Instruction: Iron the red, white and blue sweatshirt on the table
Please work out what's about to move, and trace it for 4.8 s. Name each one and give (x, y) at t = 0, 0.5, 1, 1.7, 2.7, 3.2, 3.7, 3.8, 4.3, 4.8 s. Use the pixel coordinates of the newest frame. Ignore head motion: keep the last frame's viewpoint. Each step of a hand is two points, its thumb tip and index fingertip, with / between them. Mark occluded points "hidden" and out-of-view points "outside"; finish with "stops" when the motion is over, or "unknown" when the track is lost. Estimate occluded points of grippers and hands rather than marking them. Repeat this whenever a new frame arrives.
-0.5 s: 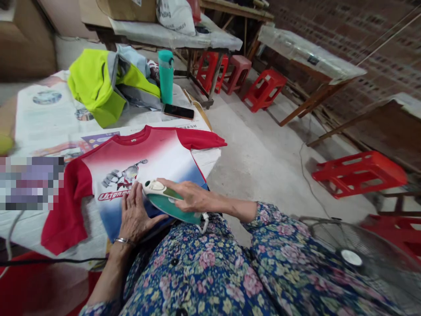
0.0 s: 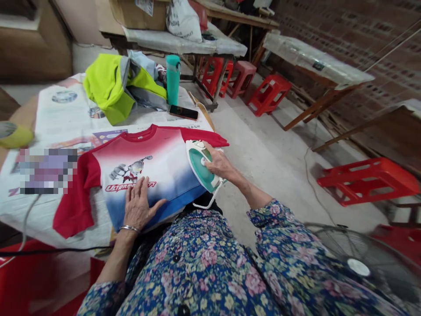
green and white iron: (205, 166) (167, 202) (198, 160) (135, 160) (178, 190) (187, 195) (182, 193) (178, 190) (183, 175) (164, 168)
red, white and blue sweatshirt: (147, 170) (147, 170) (147, 170) (147, 170) (141, 164) (143, 170) (148, 170) stops
left hand: (160, 197)/(147, 178) (125, 197)/(116, 184) (126, 197)/(121, 185) (131, 197)/(126, 186) (195, 148)/(195, 148) (208, 143)/(209, 140) (210, 131)/(210, 134) (185, 125)/(189, 127) (156, 190)/(150, 176) (157, 194)/(158, 188)
right hand: (204, 163)/(195, 144) (172, 201)/(150, 183) (197, 156)/(188, 139) (134, 153)/(118, 144) (175, 190)/(160, 174) (177, 196)/(176, 196) (177, 192)/(166, 172) (175, 191)/(165, 170) (183, 173)/(175, 154) (158, 168)/(147, 155)

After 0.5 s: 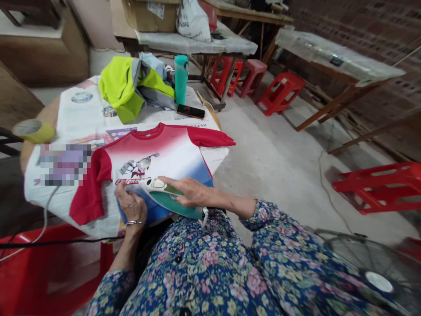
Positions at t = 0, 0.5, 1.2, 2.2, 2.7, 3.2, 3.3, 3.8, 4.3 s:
green and white iron: (172, 197) (204, 158) (143, 156) (183, 186) (192, 192) (186, 189) (183, 186) (188, 171) (170, 165)
left hand: (133, 191)/(125, 178) (134, 191)/(129, 180) (138, 191)/(134, 181) (201, 146)/(201, 146) (214, 141)/(215, 139) (216, 129)/(216, 133) (192, 123)/(195, 125) (162, 185)/(156, 172) (163, 190)/(164, 184)
right hand: (177, 197)/(156, 178) (203, 154)/(194, 137) (142, 149)/(128, 140) (180, 186)/(166, 170) (182, 192)/(180, 192) (181, 187)/(171, 168) (180, 187)/(171, 166) (188, 170)/(181, 151) (164, 164)/(154, 151)

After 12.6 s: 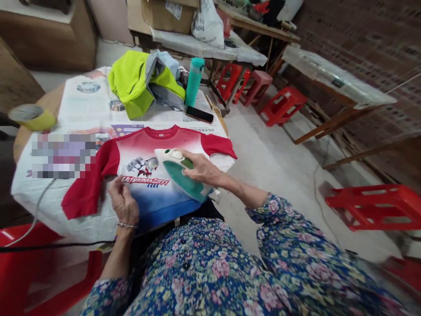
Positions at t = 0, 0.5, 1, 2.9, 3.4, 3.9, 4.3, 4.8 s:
green and white iron: (184, 174) (167, 200) (208, 153) (140, 152) (181, 138) (204, 154) (198, 174) hidden
left hand: (124, 186)/(121, 175) (102, 190)/(107, 182) (127, 183)/(123, 179) (127, 158)/(121, 151) (123, 159)/(126, 151) (121, 159)/(123, 151) stops
right hand: (184, 173)/(168, 155) (167, 199)/(147, 184) (207, 147)/(198, 137) (135, 147)/(114, 137) (179, 129)/(171, 121) (202, 149)/(191, 136) (198, 169)/(186, 154) unknown

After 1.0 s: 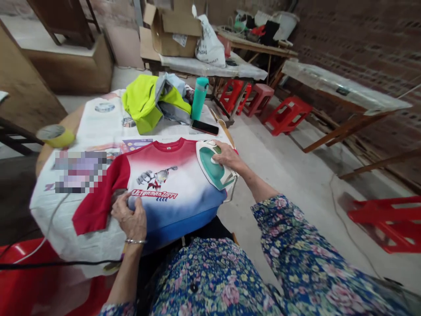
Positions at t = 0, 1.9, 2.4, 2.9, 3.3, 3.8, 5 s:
green and white iron: (215, 164) (149, 164) (188, 149) (211, 165) (206, 186) hidden (201, 176)
left hand: (136, 195)/(132, 191) (136, 169)/(130, 163) (132, 171)/(136, 163) (131, 171)/(132, 163) stops
right hand: (214, 158)/(205, 149) (144, 159)/(125, 150) (186, 141)/(179, 133) (209, 160)/(198, 148) (206, 181)/(193, 165) unknown

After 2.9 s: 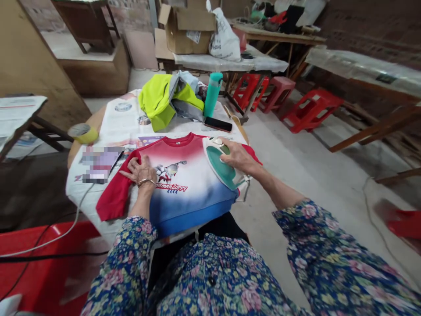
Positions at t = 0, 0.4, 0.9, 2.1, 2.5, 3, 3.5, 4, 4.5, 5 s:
green and white iron: (223, 162) (218, 183) hidden (212, 173) (216, 174) (212, 152) (220, 185) (216, 158) (213, 154) (209, 164)
right hand: (221, 157)/(210, 144) (218, 178)/(205, 162) unknown

